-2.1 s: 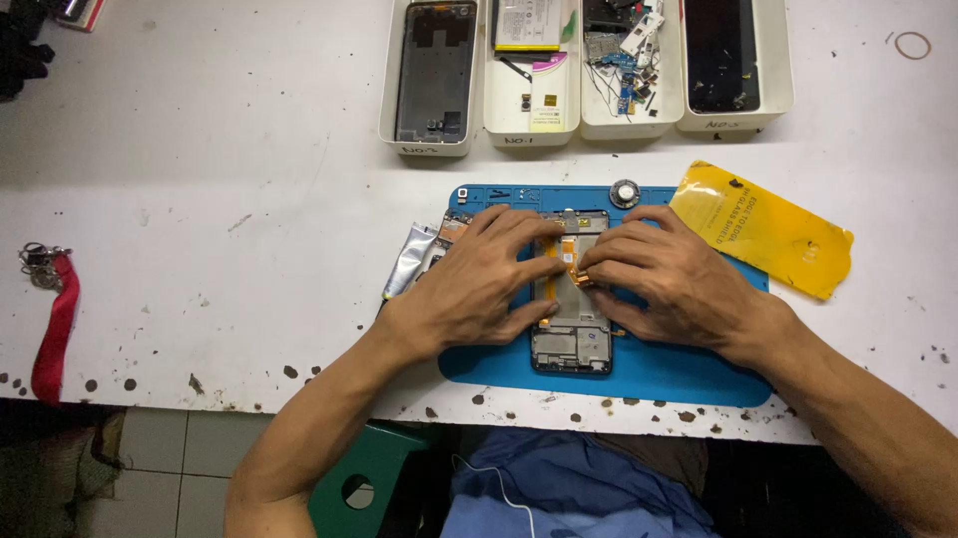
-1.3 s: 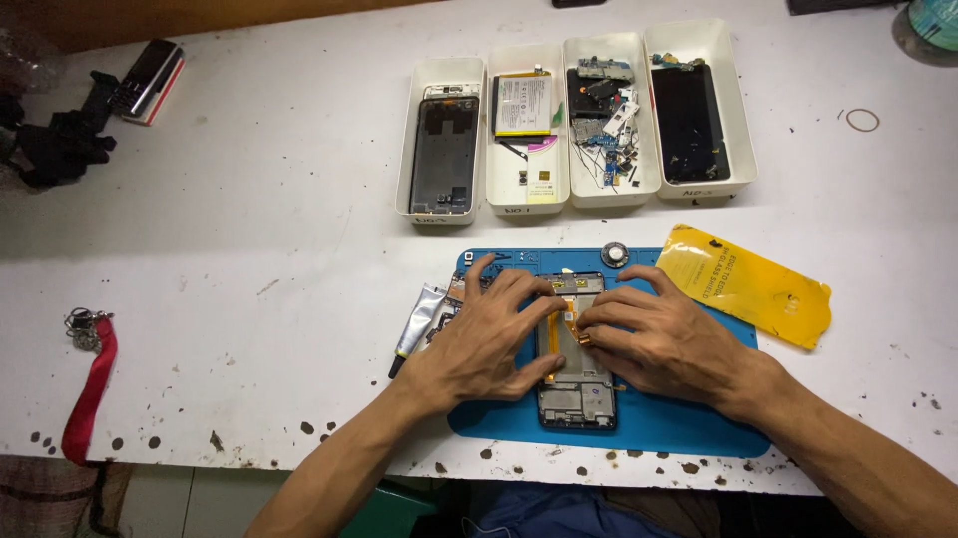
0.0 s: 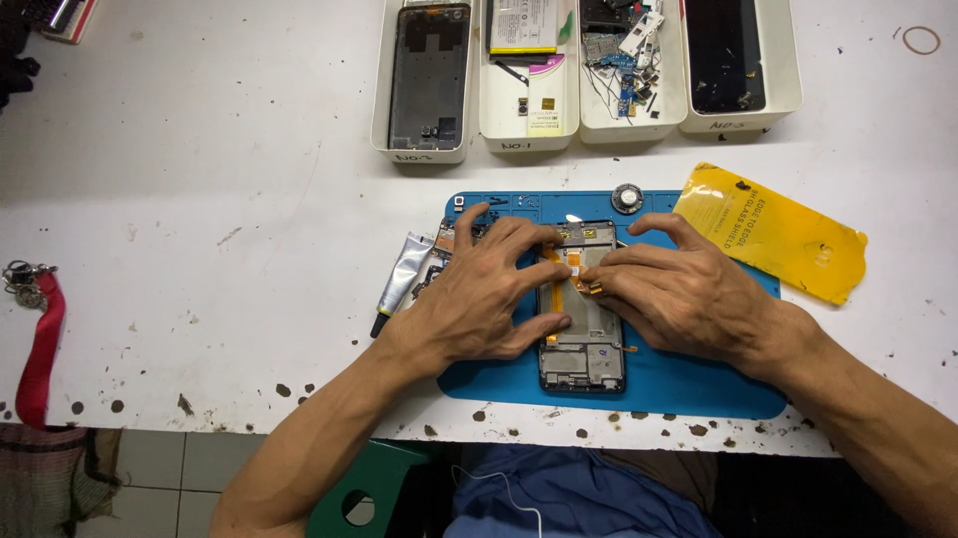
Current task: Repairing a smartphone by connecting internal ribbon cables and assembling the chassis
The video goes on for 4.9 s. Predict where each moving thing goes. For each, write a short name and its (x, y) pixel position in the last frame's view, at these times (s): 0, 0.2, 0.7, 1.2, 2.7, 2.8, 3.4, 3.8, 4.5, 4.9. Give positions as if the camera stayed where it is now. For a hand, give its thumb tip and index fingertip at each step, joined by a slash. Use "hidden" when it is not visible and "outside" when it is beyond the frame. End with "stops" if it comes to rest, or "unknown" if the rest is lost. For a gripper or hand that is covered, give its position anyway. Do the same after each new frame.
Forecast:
right hand: (596, 293)/(596, 291) (600, 289)/(607, 286) (593, 308)/(599, 301) (595, 280)/(593, 280) (581, 301)/(578, 267) (578, 309)/(581, 270) (585, 273)/(584, 268) (583, 268)/(582, 263) (581, 262)/(586, 260) (590, 255)/(590, 252)

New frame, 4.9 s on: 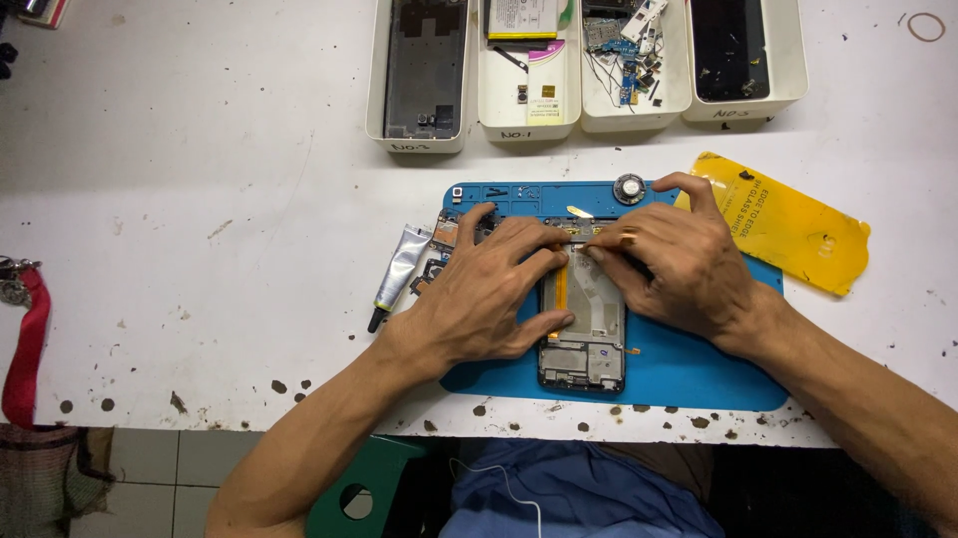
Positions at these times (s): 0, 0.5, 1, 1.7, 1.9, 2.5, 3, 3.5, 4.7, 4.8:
left hand: (575, 318)/(563, 265) (574, 318)/(565, 262) (575, 324)/(581, 277) (568, 313)/(572, 271) (547, 263)/(536, 264) (515, 216)/(519, 209) (523, 219)/(531, 207) (523, 226)/(538, 211) (518, 221)/(530, 212) (522, 221)/(526, 215)
right hand: (593, 247)/(593, 244) (605, 265)/(606, 258) (614, 254)/(618, 252) (617, 239)/(625, 240) (621, 231)/(626, 235) (641, 216)/(635, 196) (619, 256)/(617, 217) (612, 291)/(601, 278) (663, 184)/(663, 180) (689, 174)/(693, 175)

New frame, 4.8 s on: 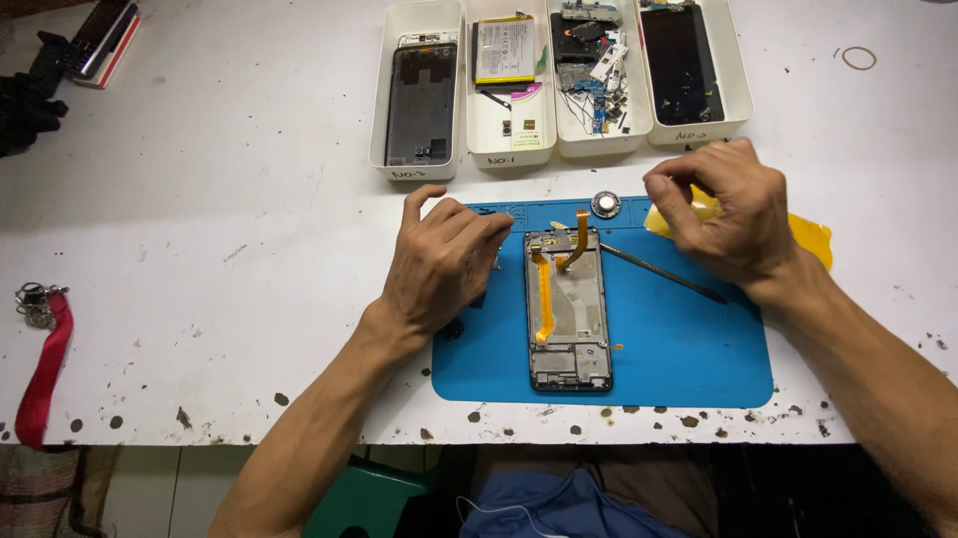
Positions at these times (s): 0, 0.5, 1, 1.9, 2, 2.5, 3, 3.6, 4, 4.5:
left hand: (506, 230)/(508, 223) (509, 235)/(505, 224) (511, 235)/(509, 220) (502, 221)/(500, 211) (506, 225)/(506, 213) (510, 240)/(516, 221) (529, 258)/(540, 237) (514, 240)/(531, 235) (522, 242)/(524, 238) (528, 254)/(537, 236)
right hand: (652, 184)/(657, 185) (690, 143)/(699, 155) (666, 171)/(677, 177) (655, 186)/(665, 186) (655, 187)/(667, 182) (642, 201)/(646, 194) (626, 226)/(628, 216) (617, 226)/(619, 222) (616, 227)/(621, 223) (607, 244)/(611, 236)

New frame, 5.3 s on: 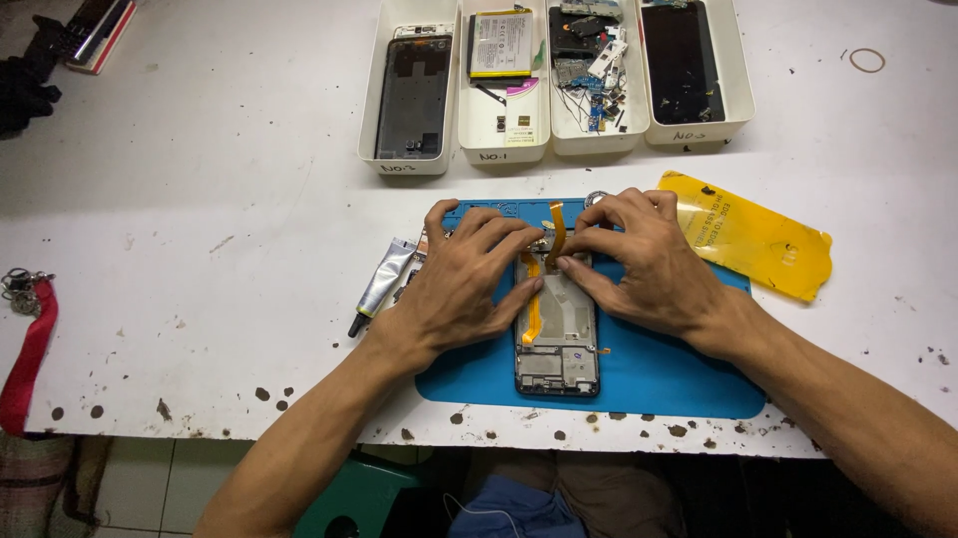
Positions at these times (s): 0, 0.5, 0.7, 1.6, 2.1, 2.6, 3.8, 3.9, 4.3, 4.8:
left hand: (536, 281)/(540, 236) (543, 261)/(547, 256) (543, 260)/(550, 254) (549, 291)/(546, 213) (553, 276)/(545, 221) (554, 276)/(546, 224) (563, 302)/(553, 228) (560, 301)/(555, 228) (541, 274)/(548, 232) (529, 262)/(542, 231)
right hand: (565, 258)/(567, 255) (583, 258)/(578, 223) (582, 258)/(575, 211) (596, 258)/(598, 210) (590, 263)/(588, 219) (569, 272)/(565, 219) (575, 256)/(586, 246) (576, 261)/(587, 248) (576, 302)/(563, 283) (579, 294)/(568, 246)

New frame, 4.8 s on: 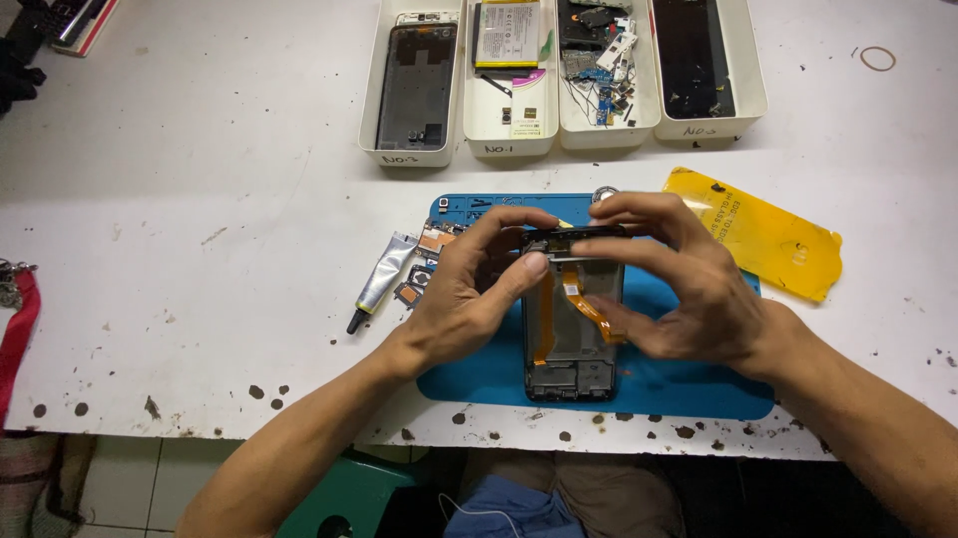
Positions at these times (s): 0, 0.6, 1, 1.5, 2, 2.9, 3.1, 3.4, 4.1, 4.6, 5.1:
open smartphone chassis with orange ribbon cables: (572, 311) (577, 275) (574, 273) (561, 256) (561, 255) (559, 253) (559, 251) (562, 257) (573, 266) (570, 276) (505, 267)
left hand: (542, 261)/(555, 228) (571, 308)/(579, 250) (570, 302)/(578, 253) (564, 280)/(565, 242) (565, 276)/(566, 236) (559, 283)/(505, 163) (544, 269)/(512, 155) (528, 265)/(518, 163) (575, 296)/(551, 184) (571, 311)/(550, 197) (500, 231)/(517, 158)
right hand: (590, 294)/(582, 245) (605, 257)/(610, 220) (581, 286)/(577, 227) (585, 299)/(564, 239) (584, 290)/(570, 232) (589, 290)/(586, 236) (596, 284)/(590, 231) (598, 263)/(583, 209) (572, 336)/(576, 213) (575, 347)/(564, 224) (649, 293)/(647, 276)

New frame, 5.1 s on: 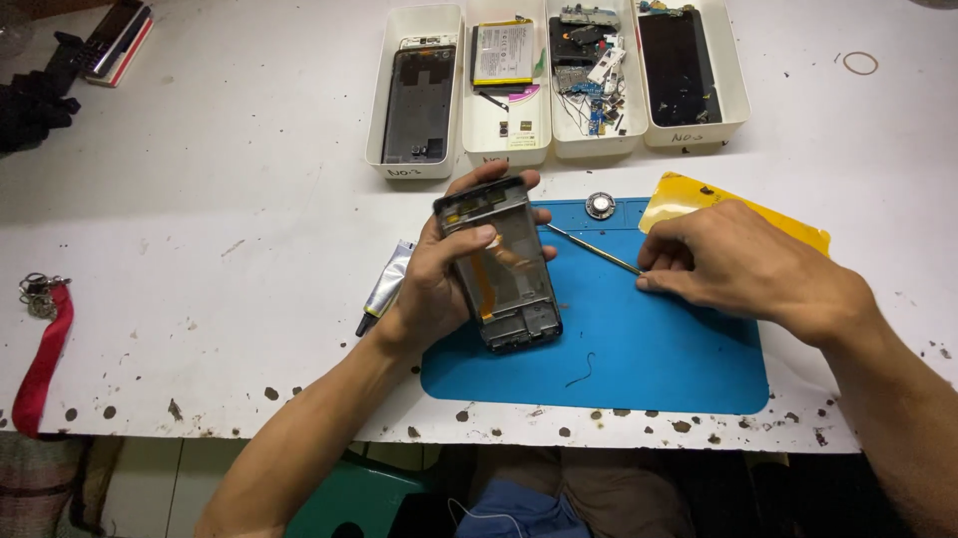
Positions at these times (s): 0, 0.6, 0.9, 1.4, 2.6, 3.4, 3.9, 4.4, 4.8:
open smartphone chassis with orange ribbon cables: (500, 266) (504, 278) (511, 270) (575, 246) (545, 287) (545, 290) (545, 289) (538, 283) (539, 282)
long metal pry tool: (621, 263) (631, 208) (632, 210) hidden (767, 128) (736, 234) (736, 260) (742, 309) (738, 313)
left hand: (493, 232)/(509, 165) (469, 235)/(503, 163) (469, 210)/(477, 175) (493, 226)/(496, 235) (564, 318)/(538, 179) (566, 327)/(525, 195) (572, 326)/(529, 193) (567, 318)/(515, 191) (570, 317)/(515, 191)
right hand: (642, 291)/(641, 275) (639, 262)/(627, 253) (640, 280)/(617, 262) (676, 207)/(673, 197) (751, 141)/(685, 177) (627, 270)/(622, 240) (611, 289)/(605, 274) (617, 307)/(612, 297) (611, 307)/(605, 297)

